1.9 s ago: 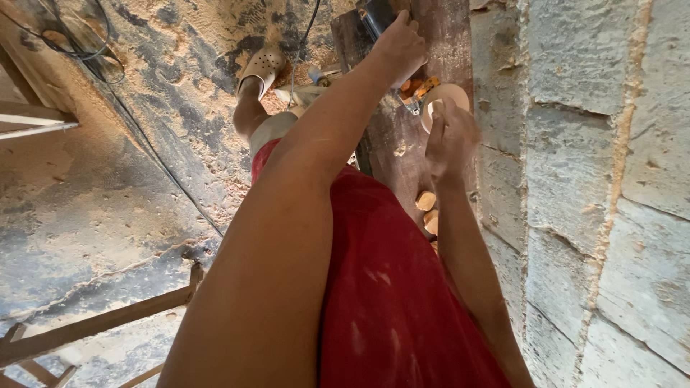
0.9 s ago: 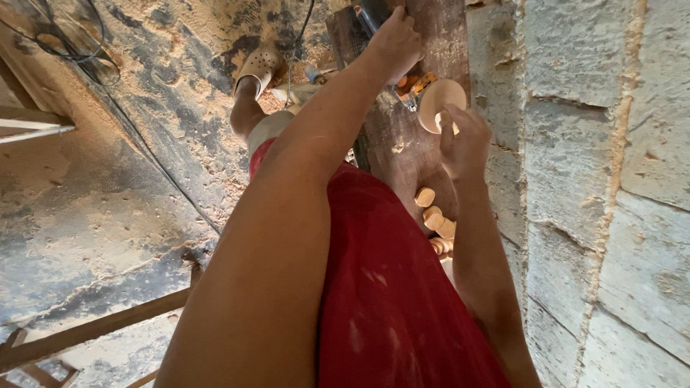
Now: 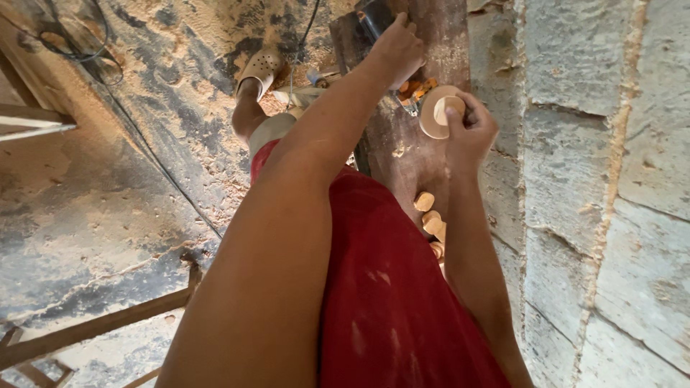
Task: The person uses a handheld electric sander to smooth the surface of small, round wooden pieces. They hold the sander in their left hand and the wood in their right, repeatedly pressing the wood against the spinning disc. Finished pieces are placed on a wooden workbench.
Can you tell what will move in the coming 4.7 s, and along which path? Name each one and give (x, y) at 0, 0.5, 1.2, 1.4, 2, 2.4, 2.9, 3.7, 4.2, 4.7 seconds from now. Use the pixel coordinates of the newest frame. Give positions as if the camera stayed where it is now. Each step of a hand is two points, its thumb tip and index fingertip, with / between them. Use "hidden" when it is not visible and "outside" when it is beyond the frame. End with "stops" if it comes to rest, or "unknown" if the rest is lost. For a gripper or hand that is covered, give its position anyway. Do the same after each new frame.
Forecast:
small round wooden piece: (448, 110) (444, 123) (441, 104) (458, 113) (462, 130) (445, 122) (441, 115) (462, 123) (478, 131) (446, 130)
left hand: (397, 78)/(403, 63) (397, 76)/(405, 59) (400, 79)/(407, 64) (396, 78)/(406, 65) (392, 72)/(404, 62) (393, 79)/(406, 61) (392, 76)/(404, 63) (368, 81)/(375, 70) (355, 95)/(365, 76) (358, 86)/(367, 76)
right hand: (450, 107)/(460, 90) (442, 117)/(444, 110) (444, 102)/(448, 94) (459, 110)/(467, 98) (464, 125)/(468, 112) (445, 115)/(447, 109) (441, 110)/(441, 106) (460, 135)/(481, 125) (481, 130)/(495, 135) (444, 136)/(457, 120)

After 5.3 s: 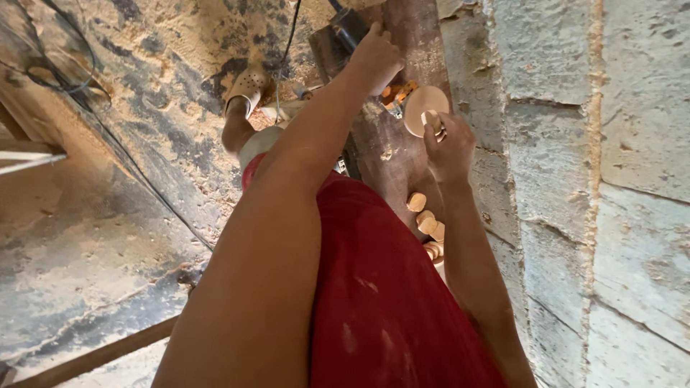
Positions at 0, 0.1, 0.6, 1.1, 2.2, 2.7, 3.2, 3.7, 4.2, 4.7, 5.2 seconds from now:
small round wooden piece: (431, 121) (433, 120) (438, 125) (439, 123) (530, 166) (443, 102) (412, 95) (395, 97) (398, 100) (408, 98) (417, 106)
left hand: (377, 79)/(387, 71) (383, 75)/(390, 72) (383, 83)/(392, 71) (381, 82)/(388, 69) (495, 149)/(504, 143) (378, 82)/(386, 70) (340, 63)/(351, 51) (344, 73)/(355, 53) (347, 66)/(357, 56) (352, 62)/(364, 49) (359, 59)/(369, 49)
right hand: (427, 125)/(435, 115) (429, 123)/(437, 117) (434, 126)/(439, 118) (435, 129)/(439, 117) (422, 112)/(439, 91) (445, 99)/(438, 89) (416, 100)/(412, 88) (396, 103)/(403, 89) (399, 103)/(402, 92) (408, 104)/(407, 89) (417, 106)/(418, 92)

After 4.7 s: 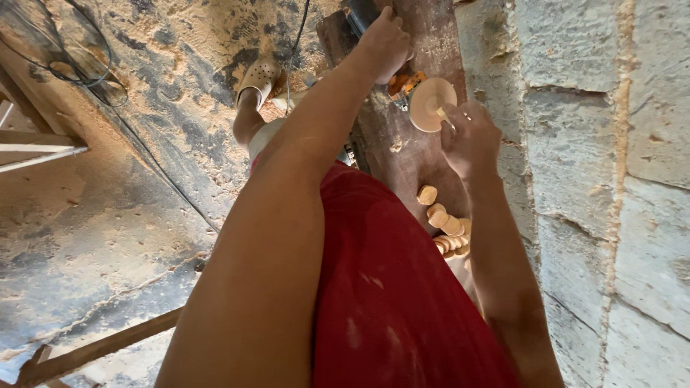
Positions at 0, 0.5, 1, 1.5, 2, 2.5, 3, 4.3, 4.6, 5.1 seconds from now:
small round wooden piece: (445, 117) (455, 127) (455, 131) (442, 119) (450, 126) (456, 143) (448, 120) (452, 139) (446, 127) (444, 122)
left hand: (383, 73)/(397, 59) (392, 70)/(402, 60) (396, 70)/(408, 58) (393, 77)/(411, 57) (394, 74)/(404, 60) (395, 75)/(409, 60) (396, 76)/(415, 58) (393, 71)/(407, 57) (392, 63)/(401, 52) (395, 70)/(410, 53)
right hand: (445, 124)/(446, 109) (454, 127)/(457, 113) (454, 134)/(455, 115) (436, 124)/(445, 115) (448, 131)/(452, 121) (462, 140)/(455, 135) (444, 122)/(452, 117) (458, 135)/(451, 129) (443, 134)/(448, 123) (440, 124)/(446, 120)

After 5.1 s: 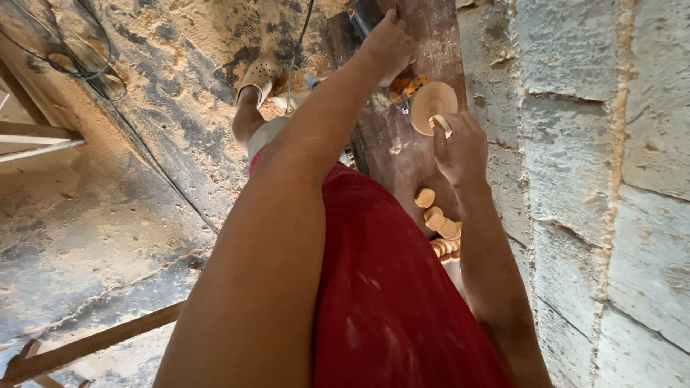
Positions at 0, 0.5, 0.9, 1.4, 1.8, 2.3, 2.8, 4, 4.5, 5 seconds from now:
right hand: (436, 126)/(442, 123) (441, 121)/(443, 114) (447, 119)/(450, 114) (451, 127)/(453, 122) (445, 127)/(446, 120) (441, 124)/(445, 117) (449, 118)/(450, 114) (441, 126)/(442, 123) (445, 120)/(447, 116) (451, 129)/(454, 126)

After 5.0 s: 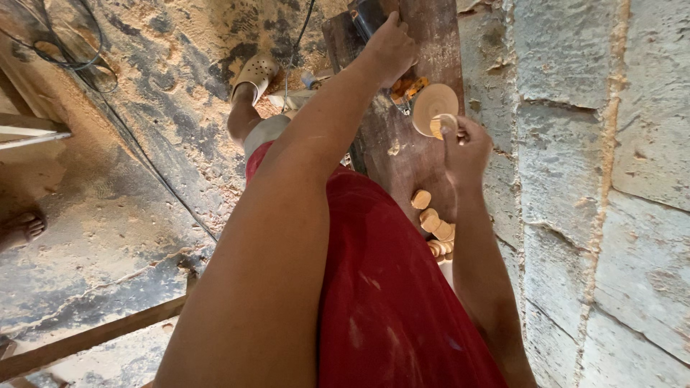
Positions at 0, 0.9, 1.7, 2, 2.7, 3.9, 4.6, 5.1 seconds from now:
small round wooden piece: (443, 126) (444, 120) (441, 117) (438, 116) (450, 120) (461, 124) (466, 124) (415, 115)
left hand: (391, 78)/(403, 61) (394, 77)/(403, 64) (390, 78)/(401, 61) (393, 77)/(407, 60) (392, 75)/(398, 62) (386, 77)/(391, 71) (356, 76)/(372, 64) (360, 73)/(377, 61)
right hand: (444, 124)/(446, 121) (444, 118)/(447, 116) (439, 122)/(445, 117) (437, 121)/(443, 117) (453, 122)/(454, 114) (462, 125)/(461, 116) (471, 132)/(468, 119) (412, 120)/(421, 113)

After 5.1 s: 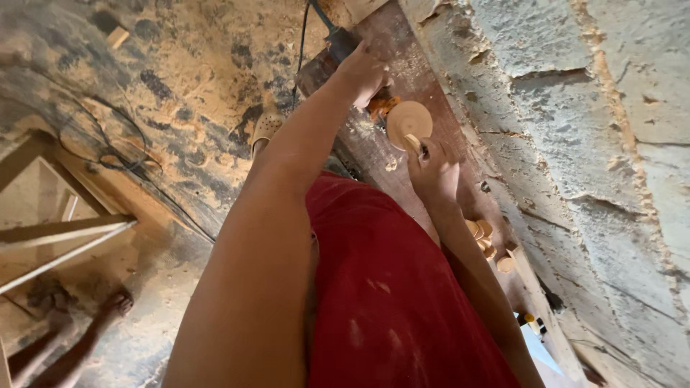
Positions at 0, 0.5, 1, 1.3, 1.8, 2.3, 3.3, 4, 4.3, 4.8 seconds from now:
small round wooden piece: (414, 144) (413, 136) (423, 140) (426, 137) (440, 146) (424, 145) (421, 135) stops
left hand: (362, 100)/(379, 87) (368, 103)/(386, 91) (373, 97)/(386, 88) stops
right hand: (412, 150)/(421, 142) (413, 142)/(422, 133) (419, 141)/(426, 136) (422, 140)/(431, 133) (445, 140)/(440, 135) (419, 149)/(423, 143) (418, 140)/(424, 133) stops

